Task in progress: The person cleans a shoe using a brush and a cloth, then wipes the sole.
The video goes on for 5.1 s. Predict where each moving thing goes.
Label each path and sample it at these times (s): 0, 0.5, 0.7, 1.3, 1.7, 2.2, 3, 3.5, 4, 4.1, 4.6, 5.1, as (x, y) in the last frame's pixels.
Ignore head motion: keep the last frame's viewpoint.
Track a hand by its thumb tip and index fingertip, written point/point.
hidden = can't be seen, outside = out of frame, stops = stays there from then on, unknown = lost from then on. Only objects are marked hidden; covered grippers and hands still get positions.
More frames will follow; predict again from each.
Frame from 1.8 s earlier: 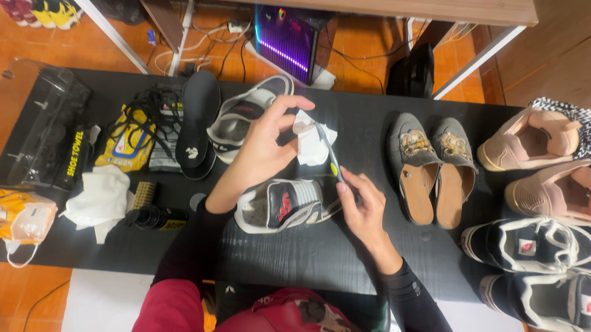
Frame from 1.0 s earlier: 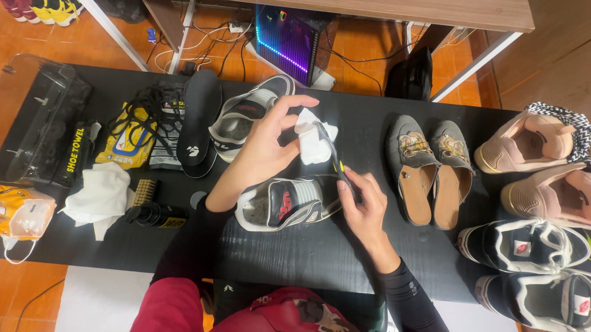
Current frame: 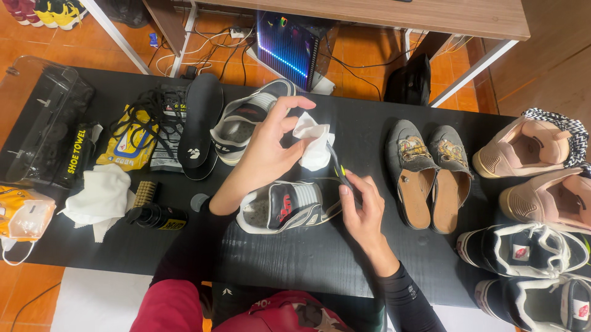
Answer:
left hand: (310, 141)/(310, 104) (308, 142)/(313, 107) (310, 144)/(313, 109) (304, 141)/(313, 110) (301, 141)/(312, 111) (303, 140)/(312, 113) (303, 142)/(313, 117) (305, 141)/(314, 120) (306, 142)/(315, 123) (306, 142)/(316, 124) (307, 141)/(314, 117) (309, 140)/(314, 112)
right hand: (343, 186)/(348, 173) (344, 186)/(348, 172) (347, 186)/(352, 173) (341, 188)/(345, 175) (340, 189)/(344, 176) (340, 188)/(345, 175) (340, 189)/(344, 176) (339, 188)/(344, 176) (339, 189)/(344, 177) (339, 189)/(344, 177) (339, 188)/(343, 175) (356, 184)/(355, 170)

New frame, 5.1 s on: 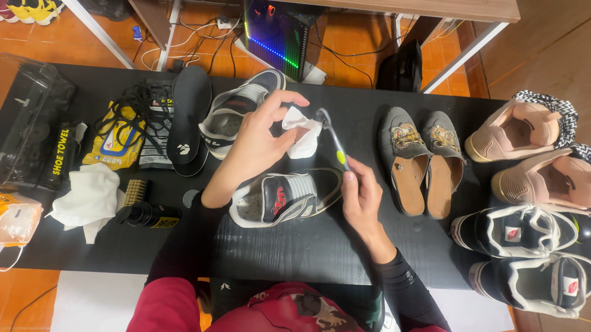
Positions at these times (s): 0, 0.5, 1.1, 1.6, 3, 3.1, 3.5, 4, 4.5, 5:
small white wipe: (302, 132) (310, 132) (303, 130) (300, 126) (298, 122) (296, 121) (299, 124) (302, 125) (316, 138) (312, 138)
left hand: (300, 130)/(304, 102) (309, 132)/(304, 100) (299, 133)/(302, 96) (302, 127)/(297, 98) (298, 122)/(297, 94) (294, 123)/(299, 97) (296, 122)/(305, 106) (297, 121)/(297, 94) (317, 137)/(307, 99) (315, 136)/(302, 94)
right hand: (349, 174)/(348, 161) (341, 175)/(345, 163) (336, 176)/(339, 162) (345, 171)/(349, 156) (337, 174)/(340, 160) (337, 175)/(339, 160) (337, 175)/(339, 161) (344, 174)/(349, 159) (337, 176)/(342, 161) (335, 178)/(339, 162)

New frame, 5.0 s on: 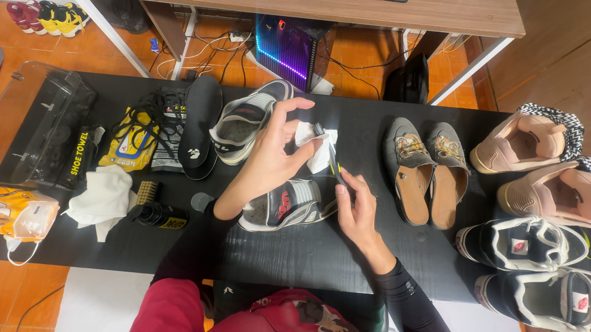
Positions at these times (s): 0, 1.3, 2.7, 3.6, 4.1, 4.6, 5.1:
small white wipe: (317, 146) (311, 146) (311, 134) (314, 134) (302, 127) (300, 131) (298, 131)
left hand: (319, 144)/(307, 104) (313, 145)/(307, 112) (311, 137)/(308, 105) (312, 136)/(306, 102) (302, 133)/(305, 103) stops

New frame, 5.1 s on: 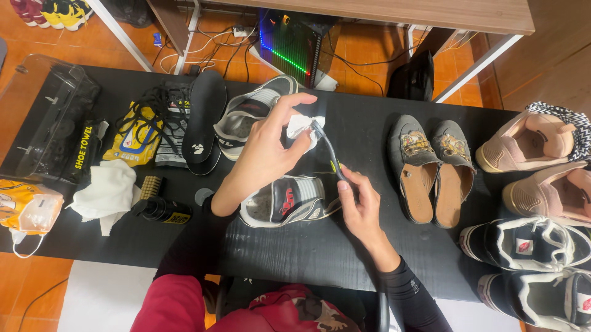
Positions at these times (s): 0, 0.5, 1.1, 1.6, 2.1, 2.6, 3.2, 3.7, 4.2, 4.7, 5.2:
small white wipe: (304, 127) (303, 128) (297, 129) (305, 123) (304, 128) (302, 129) (302, 129) (301, 132) (285, 162) (339, 235) (346, 257)
gray and green toothbrush: (334, 163) (333, 162) (334, 161) (336, 161) (336, 162) (335, 163) (334, 165) (353, 150) (388, 204) (401, 209) (401, 209)
left hand: (309, 133)/(310, 97) (308, 133)/(309, 99) (305, 132)/(307, 103) (310, 131)/(309, 103) (311, 132)/(310, 110) (309, 131)/(310, 109) (307, 130)/(310, 109) (304, 131)/(305, 107) (280, 166)/(274, 139) (323, 236)/(322, 219) (339, 263)/(343, 253)
right hand: (341, 183)/(343, 169) (340, 183)/(341, 169) (343, 179)/(345, 165) (344, 180)/(347, 166) (343, 181)/(346, 167) (342, 182)/(345, 168) (341, 183)/(344, 168) (361, 173)/(363, 158) (395, 229)/(398, 219) (363, 253)/(372, 232) (350, 264)/(351, 246)

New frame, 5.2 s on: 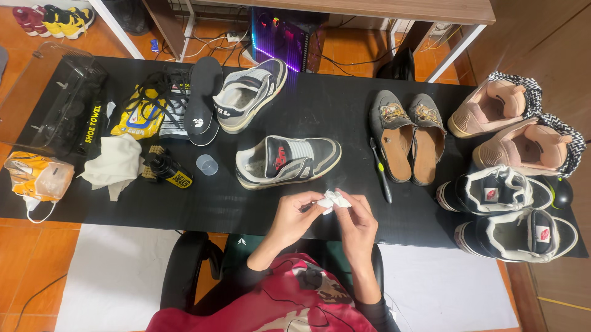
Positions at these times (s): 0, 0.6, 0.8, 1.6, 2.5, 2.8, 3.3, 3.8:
small white wipe: (332, 200) (331, 207) (338, 204) (419, 185) (336, 189) (353, 125) (333, 124) (321, 100)
black and gray sneaker with red tongue logo: (289, 161) (289, 161) (289, 161) (289, 161) (289, 153) (258, 113) (236, 110) (233, 108)
left hand: (327, 205)/(330, 197) (323, 215)/(327, 208) (325, 220)/(330, 204) (240, 196)/(217, 168) (282, 171)/(263, 169) (259, 142)/(235, 146) (237, 138)/(213, 145) (233, 140)/(208, 150)
right hand: (336, 205)/(337, 191) (328, 211)/(330, 201) (346, 203)/(346, 201) (421, 189)/(426, 187) (344, 206)/(339, 193) (358, 139)/(352, 124) (328, 142)/(325, 135) (319, 118)/(312, 105)

